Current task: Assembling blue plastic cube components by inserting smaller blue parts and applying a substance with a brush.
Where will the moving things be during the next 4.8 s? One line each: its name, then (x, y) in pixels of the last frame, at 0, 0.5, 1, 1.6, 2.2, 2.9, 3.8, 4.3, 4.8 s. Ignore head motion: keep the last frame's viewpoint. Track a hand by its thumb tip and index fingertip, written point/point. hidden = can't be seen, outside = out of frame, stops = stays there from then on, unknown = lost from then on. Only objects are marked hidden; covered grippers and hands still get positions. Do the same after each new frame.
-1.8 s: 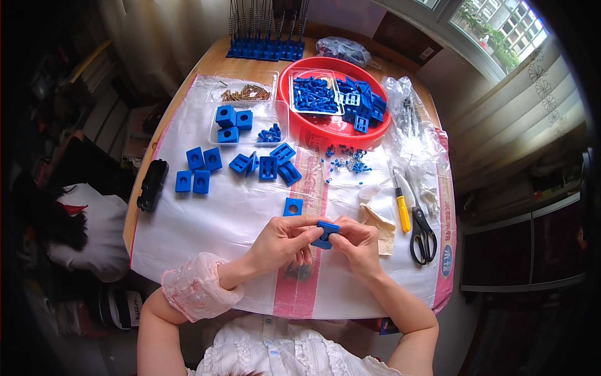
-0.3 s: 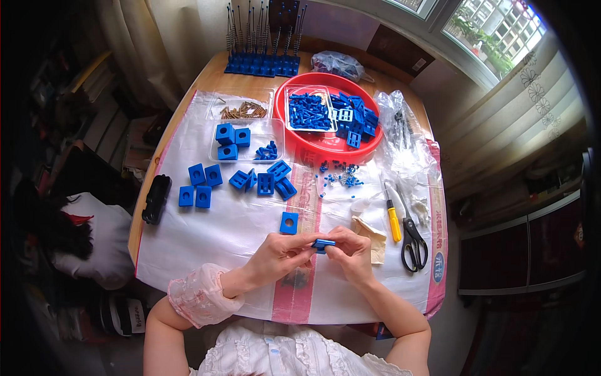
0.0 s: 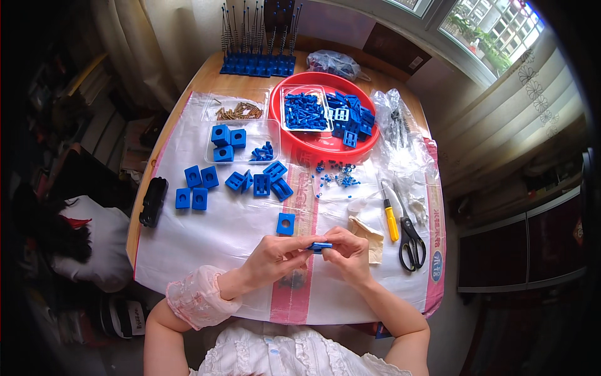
blue ribbed plastic piece: (235, 181) (235, 181) (235, 181) (235, 181) (235, 181) hidden (252, 193) stops
blue ribbed plastic piece: (247, 181) (247, 181) (247, 181) (247, 181) (247, 181) hidden (264, 195) stops
blue ribbed plastic piece: (262, 185) (262, 185) (262, 185) (262, 185) (262, 185) (262, 185) (276, 190) stops
left hand: (309, 256)/(323, 237) (308, 255)/(322, 236) (310, 253)/(321, 235) (311, 254)/(321, 234) (310, 257)/(321, 233) (253, 208)/(249, 177) (268, 225)/(275, 195) (313, 254)/(319, 234) (309, 255)/(318, 237)
right hand: (324, 252)/(320, 240) (323, 250)/(320, 241) (322, 248)/(319, 244) (323, 247)/(320, 244) (322, 245)/(320, 246) (326, 239)/(324, 241) (324, 243)/(323, 244) (321, 246)/(319, 244) (318, 248)/(315, 245)

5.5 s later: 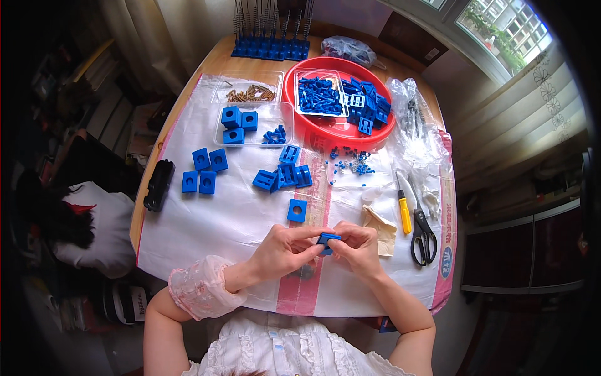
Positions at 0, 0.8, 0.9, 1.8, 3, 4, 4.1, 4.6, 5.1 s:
blue plastic block assembly with round hole: (328, 243) (329, 245) (328, 244) (328, 245) (187, 209) (182, 202) stops
blue ribbed plastic piece: (265, 180) (265, 180) (265, 180) (265, 180) (265, 180) (265, 180) (265, 180) (263, 184) (266, 204)
left hand: (320, 249)/(333, 230) (320, 251)/(334, 232) (319, 251)/(333, 232) (320, 249)/(333, 233) (184, 213)/(183, 201) (207, 215)/(202, 203) (232, 211)/(230, 194) (260, 193)/(267, 167) (266, 207)/(267, 190)
right hand: (330, 242)/(327, 238) (330, 244)/(327, 240) (329, 244)/(327, 241) (329, 244)/(327, 241) (336, 231)/(327, 224) (335, 233)/(326, 229) stops

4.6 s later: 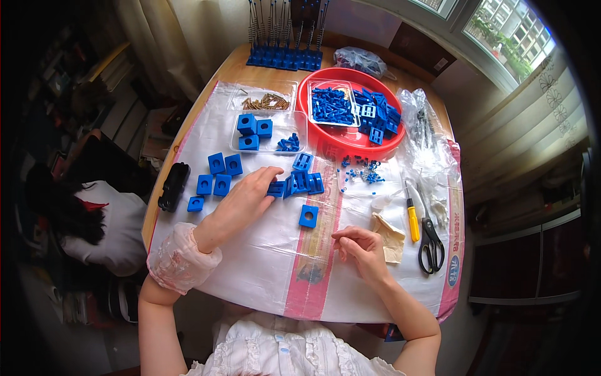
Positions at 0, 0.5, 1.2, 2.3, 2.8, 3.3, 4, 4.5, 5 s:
blue ribbed plastic piece: (276, 189) (278, 208) (277, 219) (279, 227) stops
blue ribbed plastic piece: (288, 186) (288, 186) (288, 186) (290, 182) (280, 197) stops
blue ribbed plastic piece: (300, 182) (300, 182) (300, 182) (300, 182) (300, 182) (307, 181) (278, 177) (251, 195) (263, 208)
left hand: (273, 198)/(281, 173) (279, 212)/(279, 195) (271, 220)/(283, 206) (296, 182)/(284, 174) (267, 191)/(265, 182) (312, 189)/(298, 169) (279, 184)/(282, 168) (256, 204)/(249, 190) (260, 215)/(258, 202)

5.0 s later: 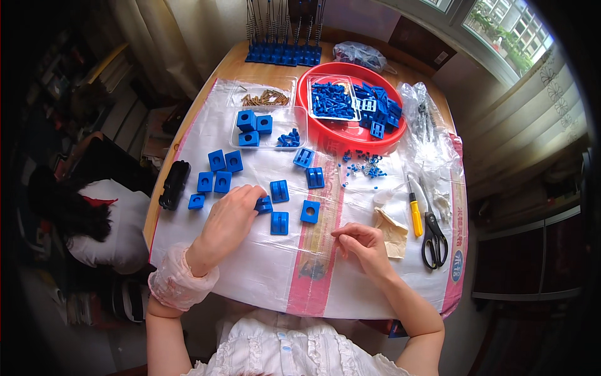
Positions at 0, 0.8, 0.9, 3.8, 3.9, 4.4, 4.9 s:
blue ribbed plastic piece: (303, 157) (303, 157) (303, 157) (309, 166) (310, 167) (296, 174) (277, 169)
left hand: (261, 212)/(259, 198) (265, 206)/(256, 196) (267, 203)/(257, 194) (307, 172)/(303, 157) (311, 175)/(307, 155) (299, 187)/(303, 163) (268, 170)/(280, 156)

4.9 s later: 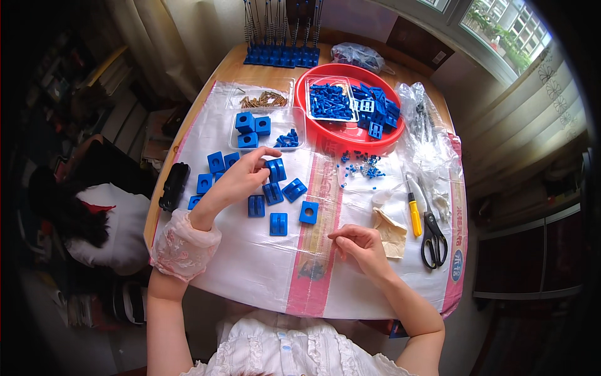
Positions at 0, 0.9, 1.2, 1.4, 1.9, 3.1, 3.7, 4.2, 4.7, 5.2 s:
flat blue plate with round hole: (308, 212) (308, 212) (309, 212) (309, 209) (309, 211) hidden (336, 235) (341, 247) (343, 222) (338, 226)
left hand: (266, 172)/(278, 157) (302, 223)/(305, 199) (304, 222)/(304, 200) (306, 222)/(305, 201) (306, 221)/(305, 200) (322, 193)/(321, 172) (337, 246)/(338, 223) (338, 243)/(344, 247) (336, 224)/(352, 219) (329, 222)/(347, 224)
right hand: (338, 240)/(330, 236) (338, 240)/(330, 236) (337, 240)/(329, 236) (338, 240)/(329, 236) (337, 240)/(329, 236) (337, 240)/(329, 236) (346, 232)/(341, 234) (350, 236)/(348, 239) (431, 202)/(437, 196) (384, 207)/(394, 198)

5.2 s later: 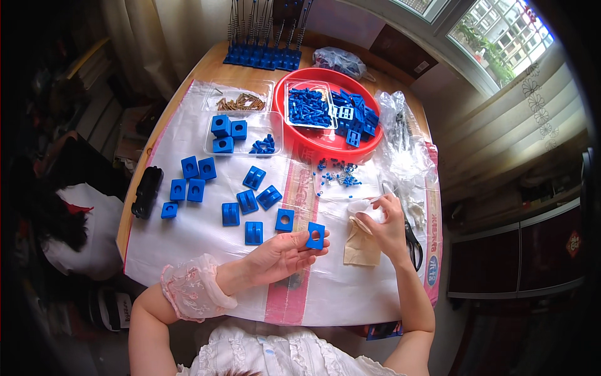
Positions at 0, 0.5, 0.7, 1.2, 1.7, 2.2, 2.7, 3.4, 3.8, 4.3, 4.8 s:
small white glue bottle with thin nozzle: (362, 209) (384, 208) (394, 213) (395, 213) (388, 219) (393, 223) (395, 223) stops
right hand: (361, 216)/(371, 207) (381, 215)/(385, 205) (396, 217)/(395, 209) (404, 209)/(393, 209) (395, 214)/(389, 217) (400, 219)/(393, 220) (400, 219)/(394, 222) (402, 219)/(397, 225) unknown

